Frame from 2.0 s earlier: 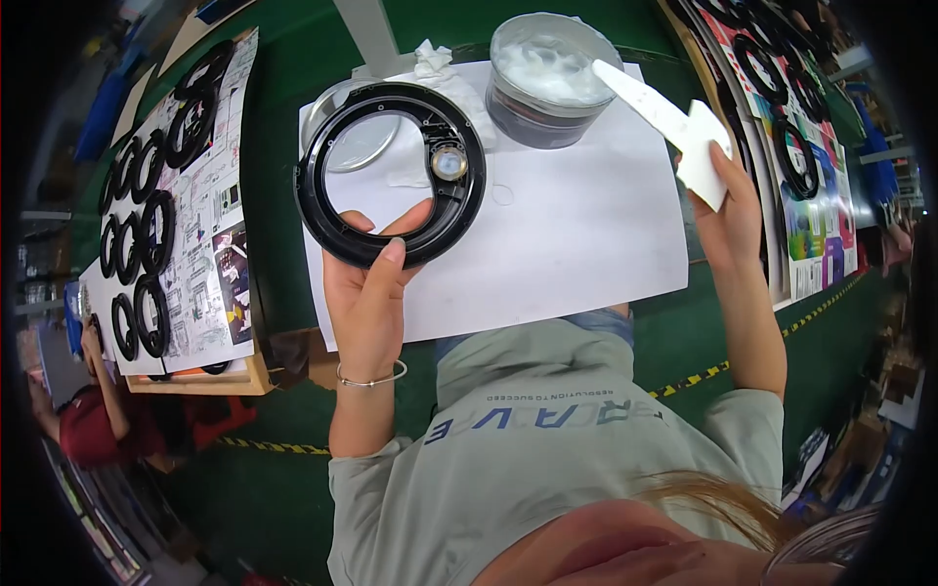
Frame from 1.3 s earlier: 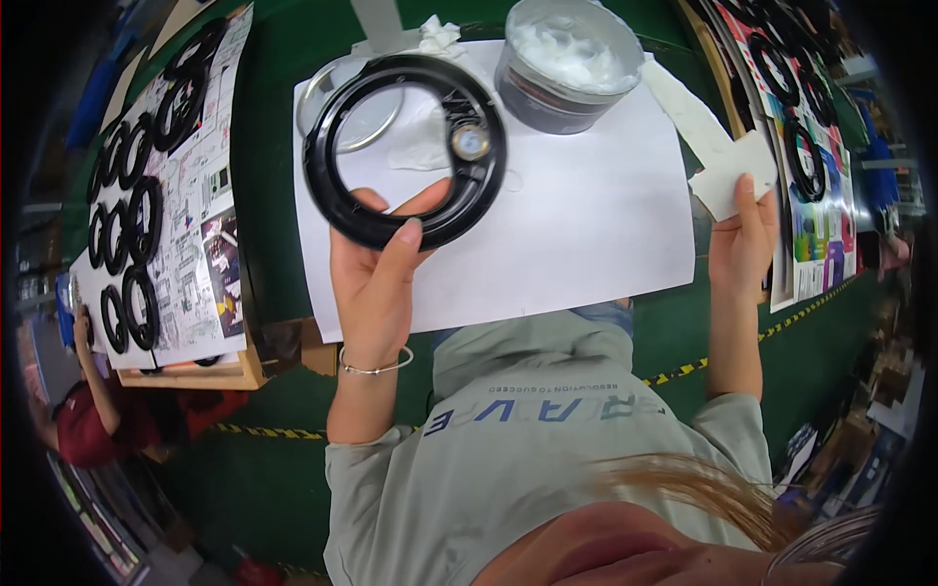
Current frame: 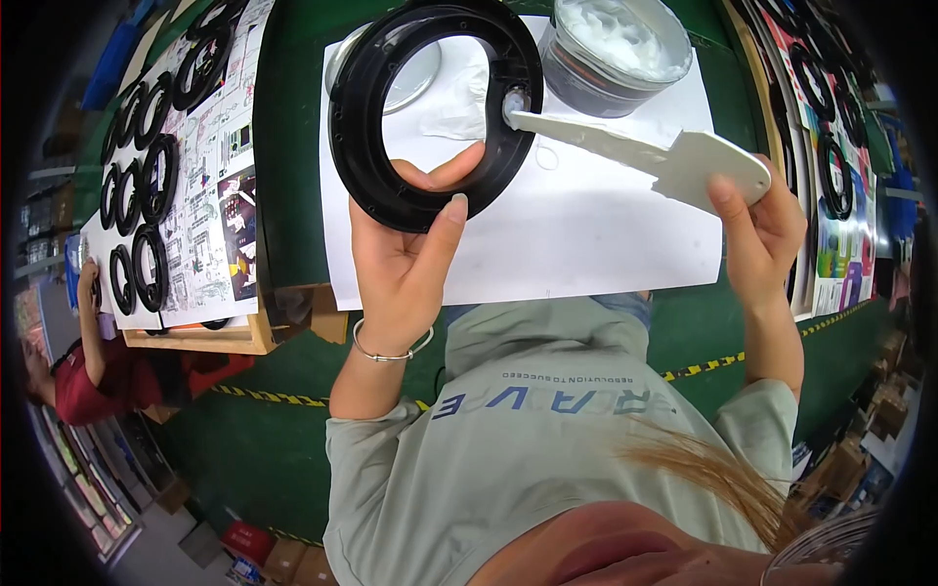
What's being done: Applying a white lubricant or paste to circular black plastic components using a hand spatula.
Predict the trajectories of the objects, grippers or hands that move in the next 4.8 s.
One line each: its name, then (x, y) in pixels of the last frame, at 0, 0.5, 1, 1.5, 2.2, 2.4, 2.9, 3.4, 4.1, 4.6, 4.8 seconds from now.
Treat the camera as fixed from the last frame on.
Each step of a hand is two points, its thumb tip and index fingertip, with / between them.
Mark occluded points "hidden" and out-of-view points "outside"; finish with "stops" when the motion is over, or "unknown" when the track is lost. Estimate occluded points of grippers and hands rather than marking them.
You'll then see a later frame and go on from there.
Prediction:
black plastic ring: (435, 113) (440, 107) (447, 114) (468, 112) (481, 118) (502, 116) (506, 120) (489, 119) (453, 115) (493, 114) (494, 114)
white plastic spatula: (663, 160) (636, 137) (704, 140) (763, 122) (742, 84) (726, 180) (682, 202) (679, 192) (716, 165) (694, 203) (687, 207)
left hand: (457, 205)/(428, 174) (455, 193)/(422, 167) (438, 186)/(413, 157) (469, 193)/(440, 164) (469, 186)/(447, 157) (480, 183)/(462, 147) (483, 186)/(465, 151) (476, 189)/(453, 161) (452, 189)/(422, 161) (491, 201)/(462, 167) (490, 203)/(461, 169)
right hand: (714, 187)/(708, 164) (683, 153)/(656, 134) (741, 187)/(720, 162) (809, 153)/(808, 124) (803, 98)/(783, 73) (768, 217)/(780, 189) (713, 246)/(730, 225) (711, 247)/(731, 216) (754, 220)/(748, 195) (733, 260)/(755, 233) (724, 260)/(749, 236)

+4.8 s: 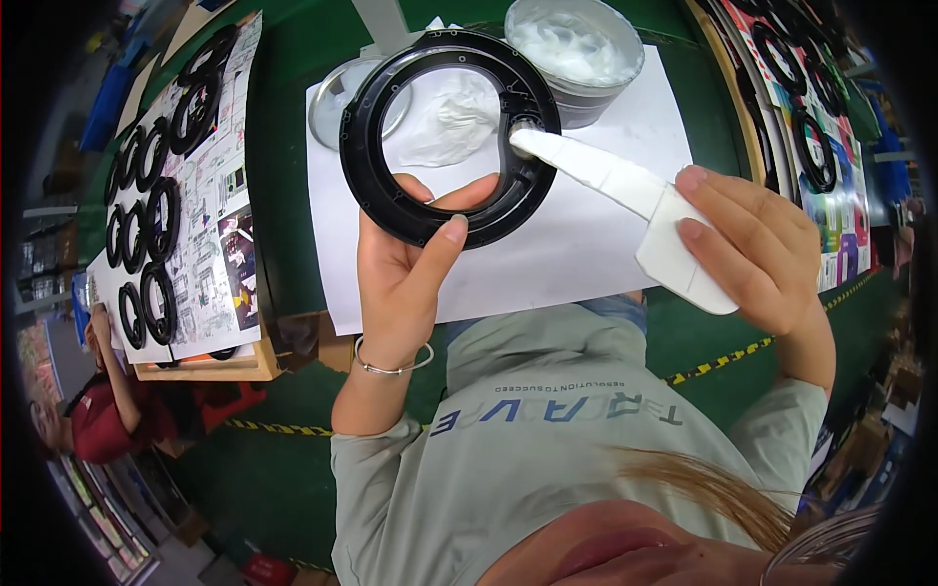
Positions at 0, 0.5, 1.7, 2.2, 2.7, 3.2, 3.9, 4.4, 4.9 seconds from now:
black plastic ring: (451, 139) (443, 136) (431, 129) (431, 132) (425, 135) (438, 129) (454, 115) stops
white plastic spatula: (640, 198) (646, 183) (673, 137) (639, 142) (671, 81) (743, 159) (660, 184) (637, 206) (645, 191)
left hand: (457, 221)/(428, 193) (460, 228)/(427, 194) (455, 219)/(420, 192) (453, 220)/(418, 190) (421, 210)/(395, 185) (430, 205)/(402, 177) (472, 198)/(432, 174) (473, 209)/(434, 180) (479, 212)/(445, 183)
right hand: (689, 245)/(704, 214) (711, 228)/(708, 189) (736, 160)/(720, 120) (701, 150)/(682, 118) (724, 121)/(720, 94) (774, 210)/(773, 184) (689, 243)/(708, 211) (683, 267)/(691, 246) (699, 234)/(691, 204)

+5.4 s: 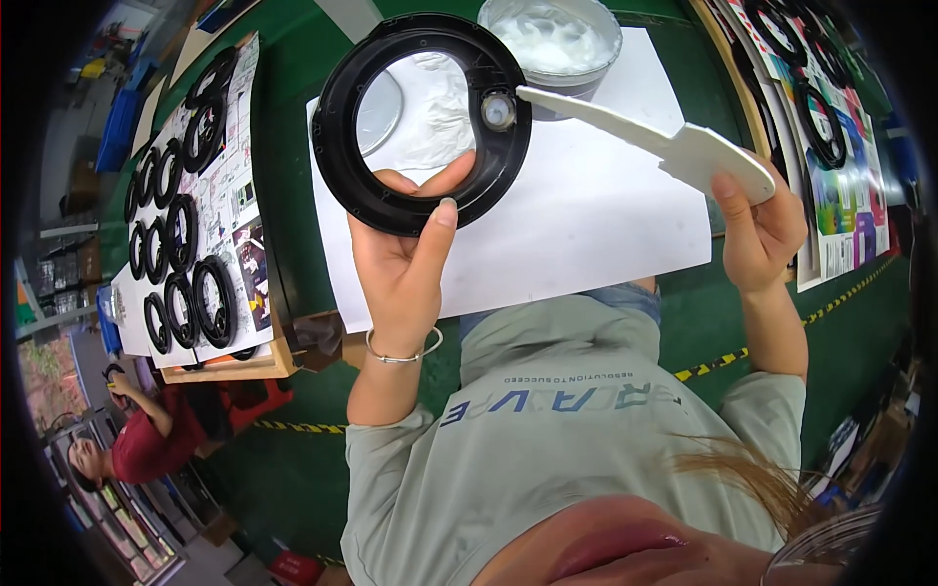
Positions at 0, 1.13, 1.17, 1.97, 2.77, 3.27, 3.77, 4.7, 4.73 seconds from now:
white plastic spatula: (663, 145) (648, 152) (648, 154) (629, 178) (628, 170) (636, 175) (621, 190) (632, 186) (635, 186)
right hand: (716, 179)/(719, 148) (711, 192)/(702, 166) (708, 191)/(703, 164) (681, 220)/(685, 188) (698, 214)/(679, 190) (705, 219)/(687, 190) (659, 252)/(670, 214) (698, 224)/(682, 198) (698, 222)/(685, 195)

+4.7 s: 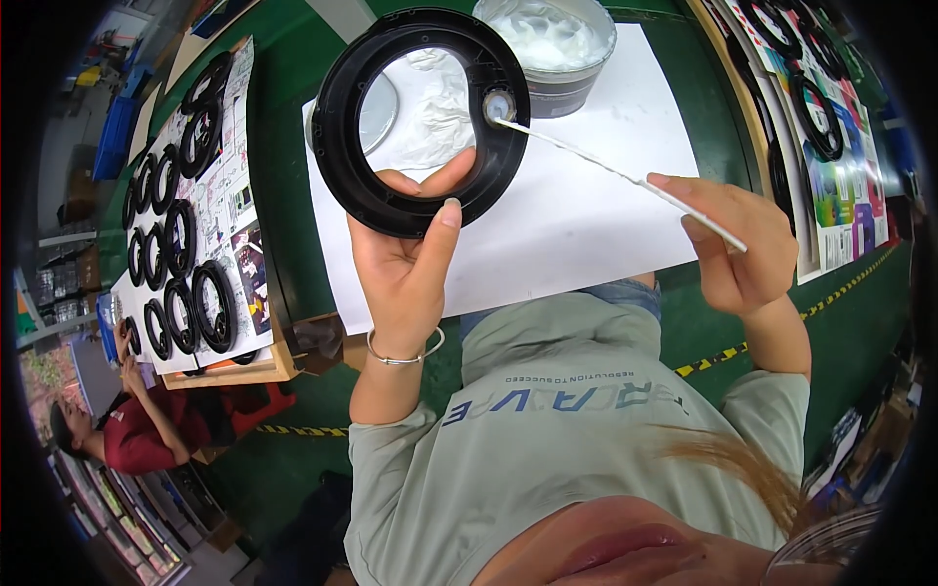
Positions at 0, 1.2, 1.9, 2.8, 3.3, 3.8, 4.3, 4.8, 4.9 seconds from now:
black plastic ring: (421, 122) (432, 117) (433, 119) (429, 122) (422, 124) (414, 126) (324, 194) (261, 244) (254, 253)
white plastic spatula: (633, 180) (645, 125) (636, 135) (649, 140) (639, 139) (672, 63) outside outside outside
right hand: (697, 215)/(684, 188) (713, 130)/(691, 103) (701, 144)/(679, 115) (712, 146)/(691, 122) (702, 144)/(682, 119) (726, 81)/(700, 60) (728, 29)/(710, 14) (703, 11)/outside (698, 10)/outside

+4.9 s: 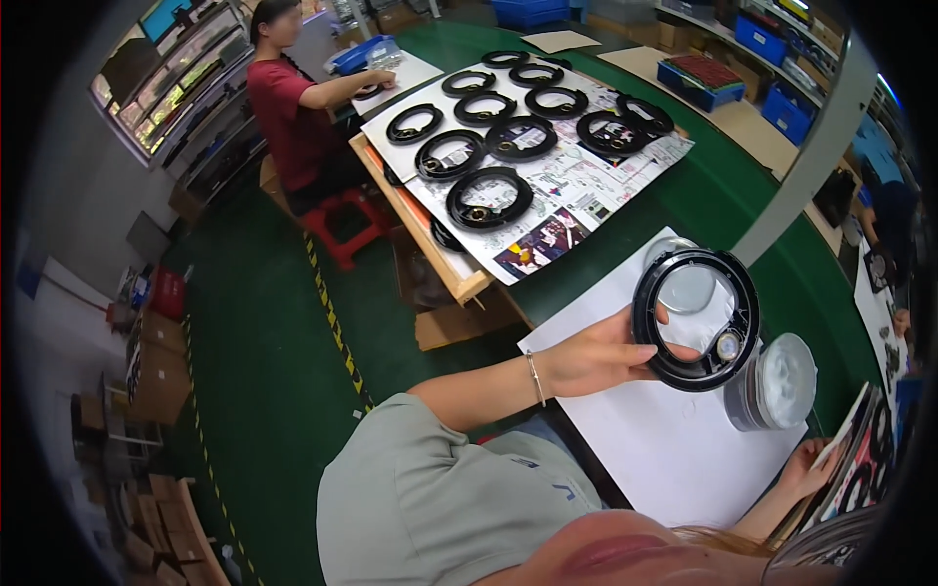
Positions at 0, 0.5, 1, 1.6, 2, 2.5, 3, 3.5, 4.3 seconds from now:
black plastic ring: (696, 319) (735, 350) (764, 500) hidden hidden hidden hidden hidden hidden
white plastic spatula: (841, 432) (834, 427) (831, 397) (822, 378) (814, 376) (833, 376) (824, 353) (825, 387) (806, 379)
left hand: (654, 349)/(671, 317) (688, 388)/(707, 346) (719, 509)/(746, 472) unknown
right hand: (834, 447)/(838, 435) (828, 443)/(827, 435) (800, 412)/(804, 415) (818, 417)/(819, 401) (815, 405)/(807, 396) (818, 416)/(823, 397) (816, 397)/(823, 373) (825, 425)/(827, 396) (819, 392)/(816, 376)

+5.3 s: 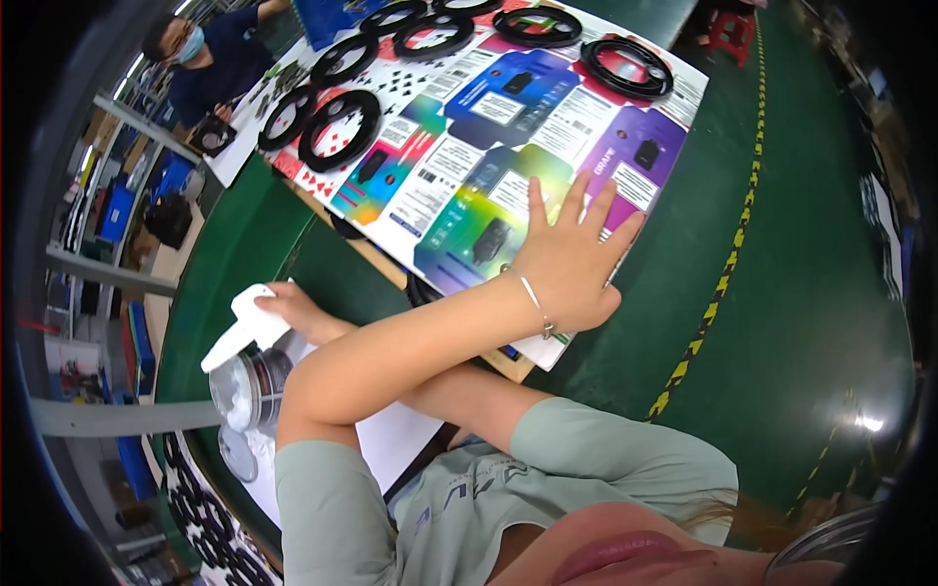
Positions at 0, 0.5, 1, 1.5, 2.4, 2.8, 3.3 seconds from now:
white plastic spatula: (246, 328) (250, 318) (253, 308) (256, 314) (246, 309) (251, 300) (246, 299)
black plastic ring: (626, 67) (659, 71) (664, 66) (634, 77) (672, 73) (668, 70) (642, 52)
left hand: (611, 284)/(636, 211) (634, 94)/(635, 65) (659, 90)/(655, 73) (602, 243)/(615, 220) (679, 103)/(675, 85) (665, 97)/(671, 82) (634, 107)/(638, 88)
right hand: (252, 299)/(243, 297) (268, 294)/(260, 293) (286, 274)/(277, 280) (260, 294)/(251, 293) (263, 277)/(259, 271) (282, 274)/(275, 271) (265, 284)/(256, 281)

